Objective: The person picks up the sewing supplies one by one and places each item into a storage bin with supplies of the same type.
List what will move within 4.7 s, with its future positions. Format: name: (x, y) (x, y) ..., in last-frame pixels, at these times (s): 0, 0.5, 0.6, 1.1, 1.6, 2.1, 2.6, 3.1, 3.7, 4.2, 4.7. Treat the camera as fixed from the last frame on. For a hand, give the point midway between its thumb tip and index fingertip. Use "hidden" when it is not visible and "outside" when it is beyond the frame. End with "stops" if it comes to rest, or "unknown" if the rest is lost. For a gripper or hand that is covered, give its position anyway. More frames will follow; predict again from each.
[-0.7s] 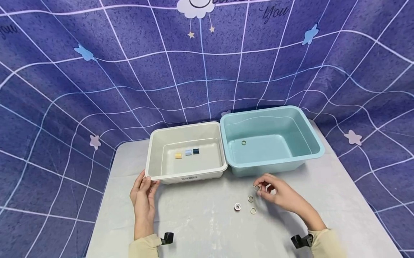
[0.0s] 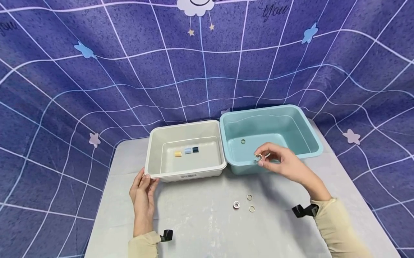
gold metal thimble ring: (259, 158) (258, 133) (257, 130) (255, 122) (253, 124) (251, 129) (252, 135) (248, 138) (247, 139) (249, 140) (250, 141)
right hand: (253, 160) (251, 135) (252, 132) (251, 124) (250, 125) (249, 132) (248, 138) (245, 141) (246, 140) (247, 141) (251, 138)

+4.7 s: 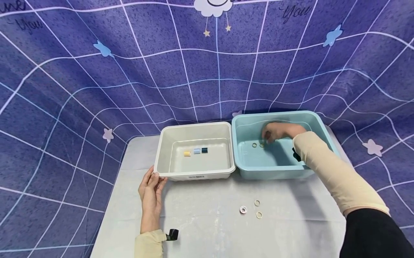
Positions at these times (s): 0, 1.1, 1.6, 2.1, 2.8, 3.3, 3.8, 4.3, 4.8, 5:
right hand: (263, 141) (264, 139) (260, 152) (262, 171) (256, 192) (244, 203) (237, 209) stops

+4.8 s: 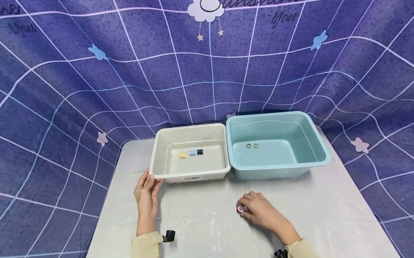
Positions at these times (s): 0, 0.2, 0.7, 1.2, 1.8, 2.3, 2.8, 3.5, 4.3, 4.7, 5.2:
red thread spool: (241, 209) (240, 208) (232, 207) (226, 199) (212, 185) (204, 169) (198, 151) (194, 142) (190, 144) (195, 149) (199, 153)
right hand: (234, 211) (234, 209) (229, 206) (223, 199) (209, 185) (202, 170) (195, 152) (192, 142) (189, 144) (196, 150) (198, 152)

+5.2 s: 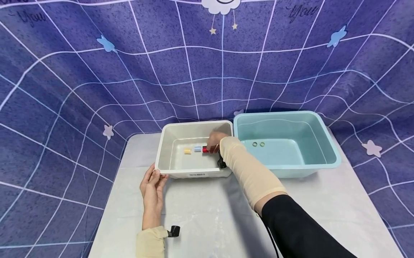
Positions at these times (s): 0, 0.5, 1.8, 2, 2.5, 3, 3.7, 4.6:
right hand: (204, 149) (206, 151) (205, 146) (204, 145) (203, 146) (198, 152) (207, 165) (224, 184)

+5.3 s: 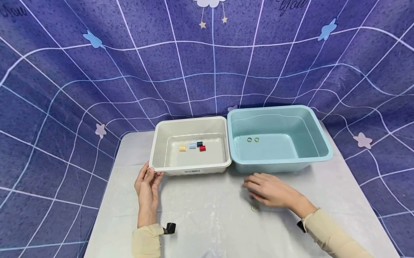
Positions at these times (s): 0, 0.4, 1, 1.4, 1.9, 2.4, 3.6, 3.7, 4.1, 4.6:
gold metal thimble ring: (252, 196) (252, 196) (252, 196) (253, 197) (253, 198) (252, 196) (260, 165) (262, 159) (262, 144) (264, 133)
right hand: (242, 190) (246, 193) (247, 196) (248, 197) (249, 197) (248, 195) (256, 167) (259, 161) (260, 146) (260, 133)

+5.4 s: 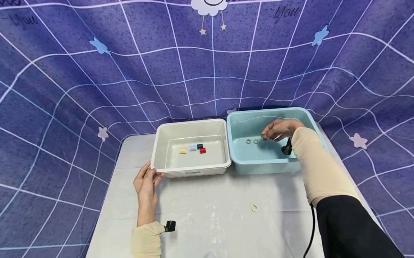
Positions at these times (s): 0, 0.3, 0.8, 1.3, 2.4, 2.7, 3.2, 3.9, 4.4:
right hand: (259, 137) (258, 141) (256, 143) (258, 143) (259, 141) (255, 136) (255, 136) (255, 141) (254, 153)

